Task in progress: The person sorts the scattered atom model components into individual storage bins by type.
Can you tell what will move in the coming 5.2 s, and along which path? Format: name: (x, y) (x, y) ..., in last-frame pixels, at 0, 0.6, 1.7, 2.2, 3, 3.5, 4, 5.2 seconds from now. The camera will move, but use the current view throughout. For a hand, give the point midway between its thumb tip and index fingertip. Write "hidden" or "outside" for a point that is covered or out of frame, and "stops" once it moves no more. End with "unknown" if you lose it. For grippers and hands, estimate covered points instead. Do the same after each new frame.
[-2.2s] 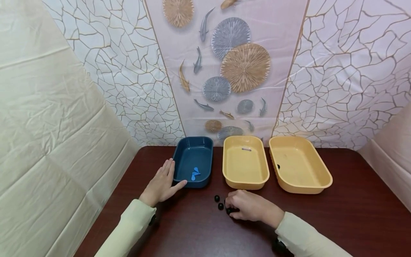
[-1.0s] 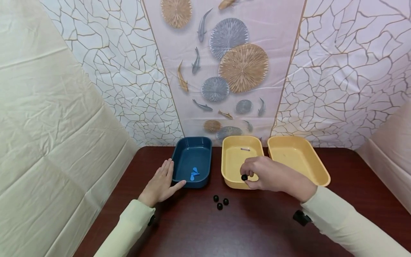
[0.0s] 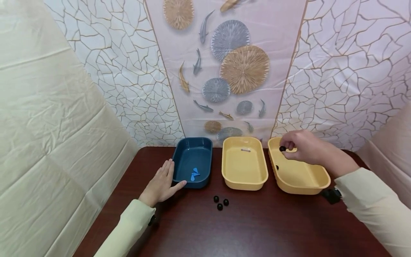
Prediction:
black atom model ball: (283, 148) (291, 159) (285, 174) stops
right hand: (285, 151) (293, 161) (290, 161) (284, 152) (256, 164) (239, 181) (231, 196) (231, 198)

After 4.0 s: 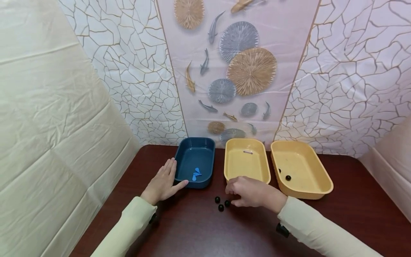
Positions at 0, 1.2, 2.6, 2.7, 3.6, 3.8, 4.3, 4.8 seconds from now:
black atom model ball: (227, 203) (231, 198) (282, 142) (286, 143) (297, 167) (295, 171) (290, 174) (290, 174)
right hand: (233, 197) (234, 199) (284, 145) (287, 145) (297, 169) (296, 174) (298, 167) (290, 157)

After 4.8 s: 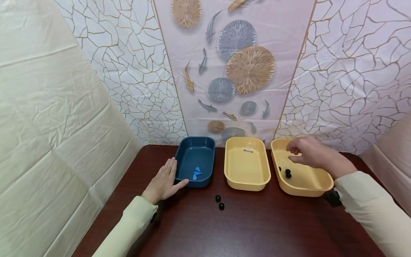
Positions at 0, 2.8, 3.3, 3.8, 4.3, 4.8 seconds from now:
black atom model ball: (222, 206) (223, 205) (234, 189) (253, 169) (282, 151) (300, 153)
right hand: (290, 155) (226, 205) (238, 191) (258, 170) (284, 154) (301, 155)

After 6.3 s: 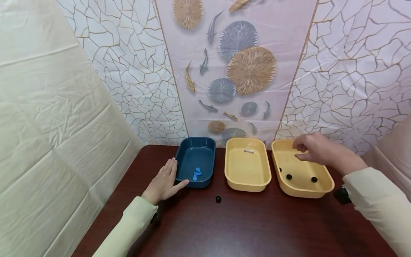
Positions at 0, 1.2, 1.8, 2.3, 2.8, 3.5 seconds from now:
black atom model ball: (218, 199) (218, 199) (218, 199) (220, 197) (231, 171) hidden
right hand: (297, 153) (232, 176) (220, 195) (223, 198) (237, 173) unknown

